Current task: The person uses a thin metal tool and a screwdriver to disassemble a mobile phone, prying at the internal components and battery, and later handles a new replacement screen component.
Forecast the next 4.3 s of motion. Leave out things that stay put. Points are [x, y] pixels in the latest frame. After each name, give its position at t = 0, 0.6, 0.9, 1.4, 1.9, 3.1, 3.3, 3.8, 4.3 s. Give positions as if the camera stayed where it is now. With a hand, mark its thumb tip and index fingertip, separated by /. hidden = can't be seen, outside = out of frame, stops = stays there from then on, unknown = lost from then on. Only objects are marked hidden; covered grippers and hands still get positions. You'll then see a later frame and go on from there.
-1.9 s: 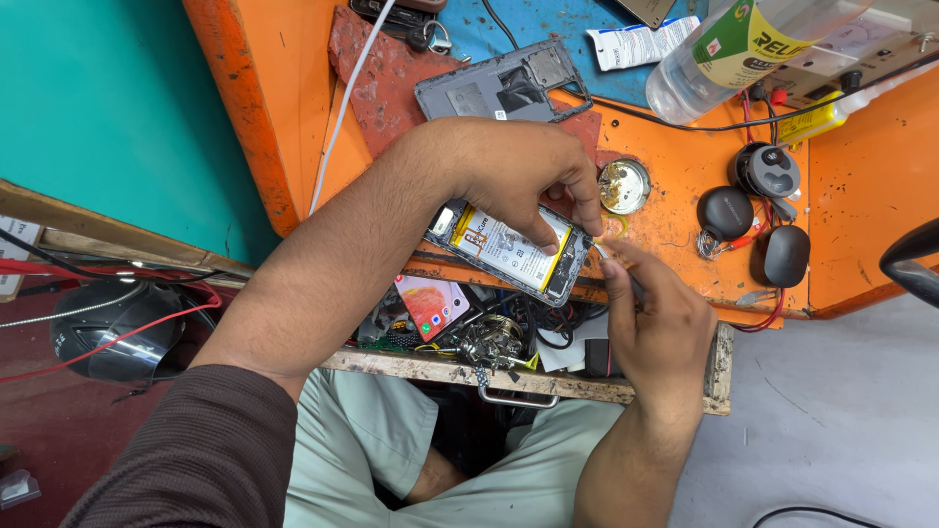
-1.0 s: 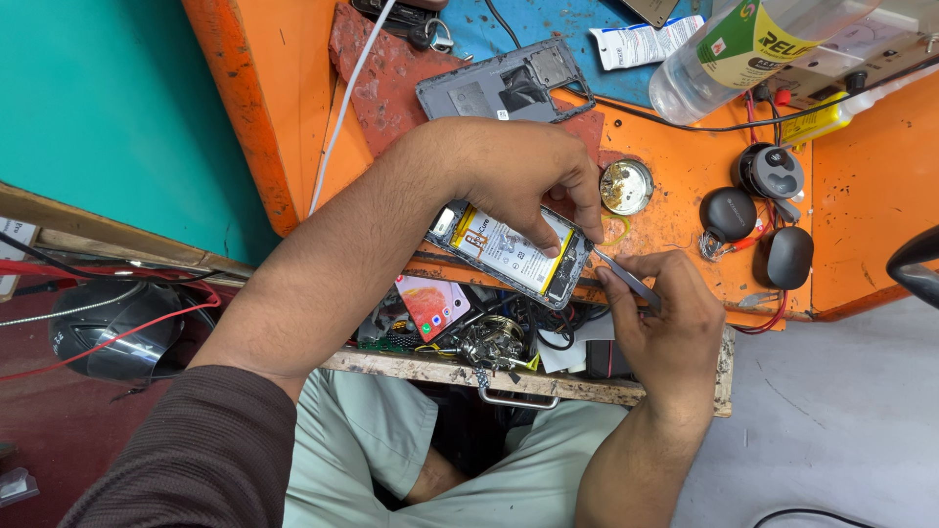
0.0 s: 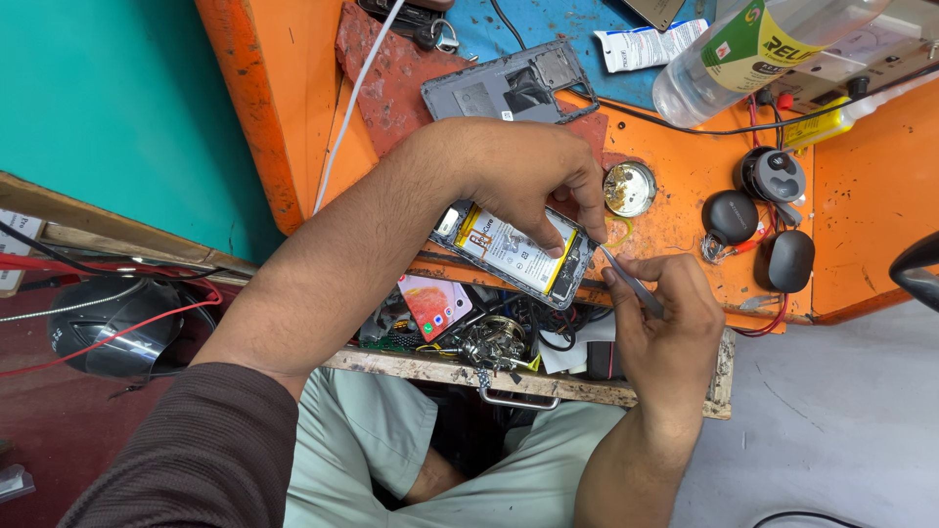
thin metal tweezers: [632, 285] [627, 283] [630, 281] [621, 275] [630, 291] [625, 281] [615, 269] [615, 285] [615, 270]
right hand: [611, 269]/[632, 271] [613, 261]/[619, 259] [607, 267]/[628, 266] [616, 261]/[617, 258] [606, 270]/[624, 272] [610, 267]/[624, 266] [615, 265]/[621, 265] [594, 270]/[619, 263] [611, 266]/[622, 273]

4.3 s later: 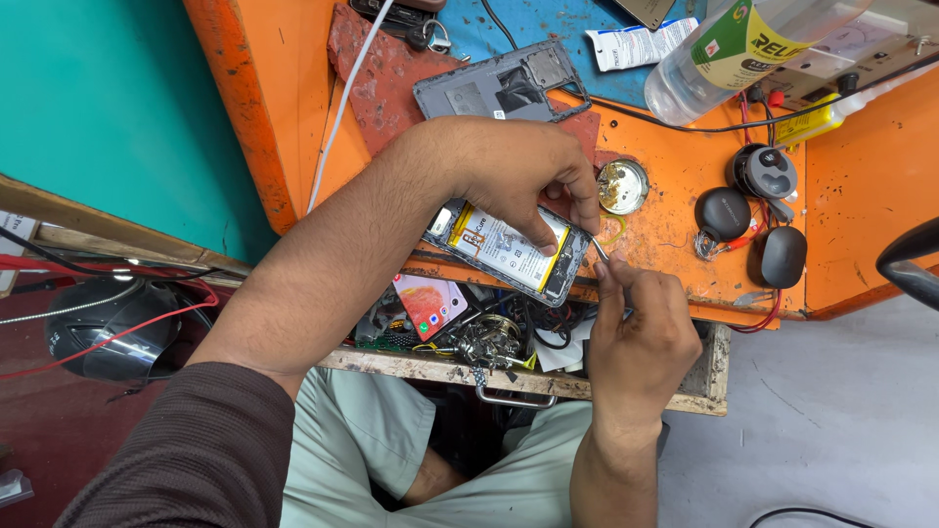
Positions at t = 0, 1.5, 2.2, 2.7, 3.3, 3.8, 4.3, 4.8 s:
thin metal tweezers: [610, 267] [613, 319] [581, 328] [569, 312] [573, 320] [577, 321] [579, 303] [579, 315]
opened phone with exposed battery: [490, 243] [505, 254] [524, 224] [516, 224] stops
grey phone back frame: [500, 88] [500, 88] [575, 81] hidden hidden hidden [573, 107] [573, 107]
left hand: [544, 255]/[589, 228] [533, 332]/[466, 186] [482, 297]/[551, 111] [648, 126]/[661, 9] [624, 163]/[644, 79] [625, 165]/[645, 81] [627, 165]/[648, 83] [625, 172]/[647, 90]
right hand: [606, 264]/[617, 270] [600, 304]/[614, 303] [562, 328]/[575, 318] [558, 308]/[564, 293] [553, 309]/[568, 307] [549, 320]/[567, 300] [566, 291]/[571, 288] [558, 304]/[575, 298]

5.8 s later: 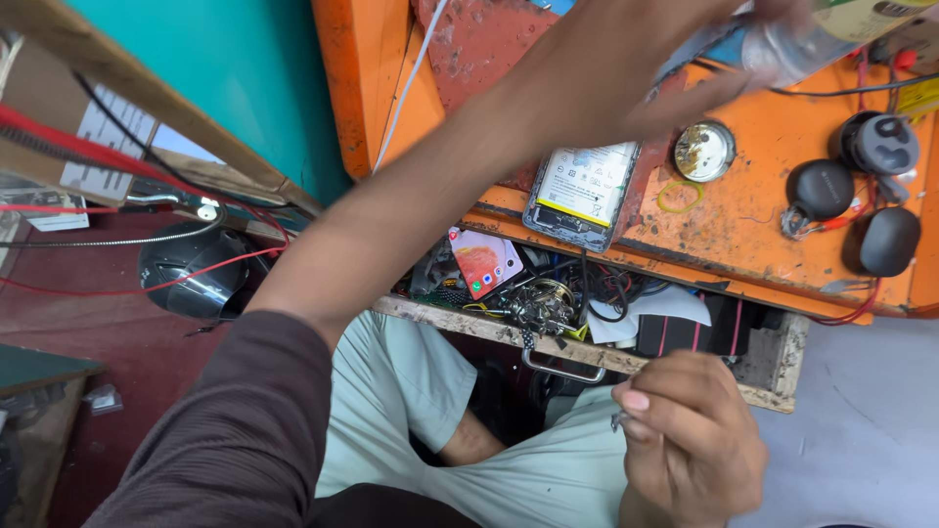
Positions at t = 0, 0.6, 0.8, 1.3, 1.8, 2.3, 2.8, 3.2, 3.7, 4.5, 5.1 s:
thin metal tweezers: [622, 419] [662, 305] [676, 298] [676, 279] [665, 284] [635, 304] [813, 240] outside outside outside outside
smartphone with lit screen: [484, 261] [484, 261] [484, 261] [460, 282] [460, 281] [454, 334] [699, 337] outside outside outside outside
wooden drawer with metal handle: [566, 349] [563, 355] [560, 376] [553, 394] [563, 407] stops
left hand: [686, 142]/[674, 90] [472, 355]/[460, 321] [466, 379]/[456, 346] [462, 372]/[455, 326] [487, 349]/[480, 308] [462, 387]/[471, 367] [660, 447]/[703, 444] [680, 372]/[728, 371] [667, 347]/[705, 340] [660, 341]/[693, 332] [658, 341]/[691, 332]
right hand: [627, 390]/[646, 383] [642, 287]/[647, 288] [658, 295]/[662, 299] [666, 279]/[660, 281] [637, 285]/[637, 283] [627, 300]/[626, 297] [756, 346]/[734, 320] outside outside outside outside

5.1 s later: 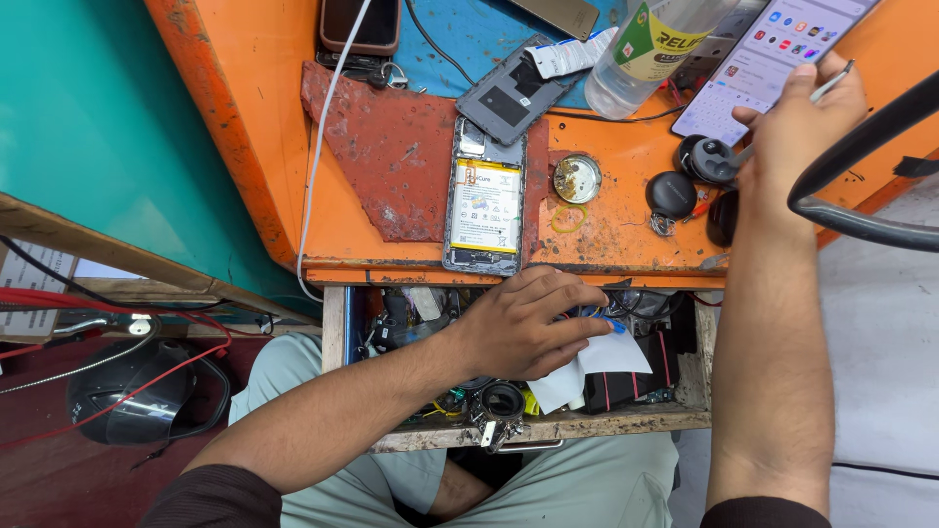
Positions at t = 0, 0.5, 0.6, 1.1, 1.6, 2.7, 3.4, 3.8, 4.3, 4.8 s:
thin metal tweezers: [795, 113] [773, 98] hidden hidden hidden [605, 266] [615, 275] [614, 278] [618, 287] [617, 299]
smartphone with lit screen: [770, 62] [754, 65] [750, 79] stops
wooden drawer with metal handle: [525, 430] [525, 430] [525, 430] [525, 430] [531, 406] [527, 362] stops
small metal blade: [716, 263] [716, 263] [716, 263] [716, 263] [716, 263] [715, 273] [664, 290] [634, 299] [629, 312] [632, 323]
left hand: [580, 344]/[601, 329] [580, 344]/[604, 330] [581, 345]/[604, 330] [580, 339]/[590, 324] [615, 339]/[625, 318] [615, 273]/[628, 285] [618, 274]/[625, 276] [625, 283]/[637, 273] [635, 299]/[660, 276] [635, 318]/[656, 292]
right hand: [811, 66]/[801, 55] [705, 82]/[810, 52] [708, 84]/[820, 46] [614, 327]/[611, 316] [531, 393]/[541, 382] [714, 293]/[724, 271] [681, 303]/[689, 298] [652, 306]/[658, 282] [653, 315]/[651, 302] [654, 323]/[661, 314]

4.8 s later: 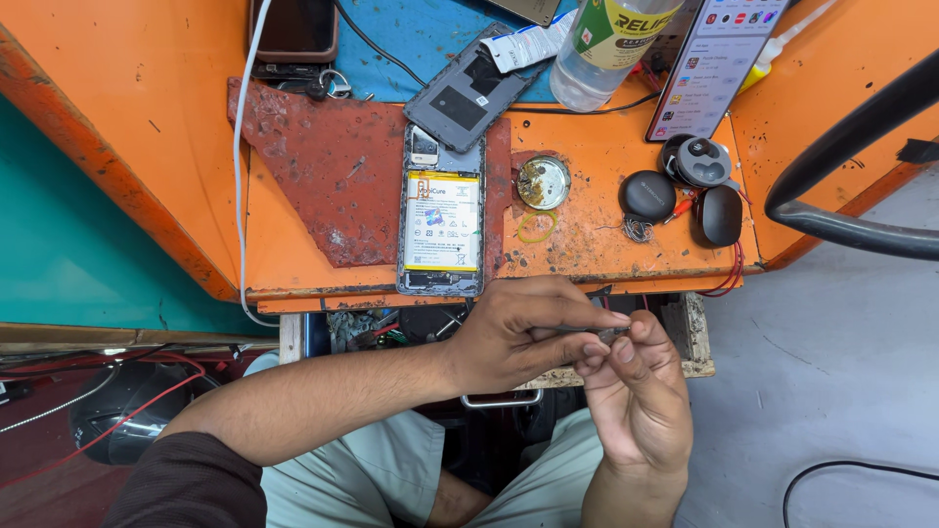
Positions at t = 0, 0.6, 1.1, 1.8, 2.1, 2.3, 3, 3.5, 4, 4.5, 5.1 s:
thin metal tweezers: [575, 331] [573, 348] [569, 333] [553, 339] [554, 335] [554, 336] [564, 341] [569, 346] [570, 349] [566, 351] [564, 338]
small metal blade: [613, 336] [609, 353] [618, 342] [607, 344] [614, 340] [611, 338] [609, 350] [605, 351] [605, 358] [598, 355] [621, 331]
left hand: [595, 353]/[618, 322] [592, 361]/[602, 341] [595, 349]/[616, 322] [589, 352]/[597, 336] [590, 346]/[602, 331] [591, 347]/[613, 324] [593, 371]/[618, 324] [595, 369]/[617, 326] [596, 375]/[619, 326] [589, 369]/[610, 334] [585, 352]/[607, 327]
right hand: [627, 347]/[636, 335] [622, 366]/[647, 389] [637, 352]/[653, 354] [620, 352]/[644, 372] [635, 353]/[653, 368] [632, 352]/[649, 361] [630, 358]/[641, 359] [625, 357]/[634, 354] [625, 368]/[640, 363] [613, 363]/[639, 380] [641, 350]/[656, 368]

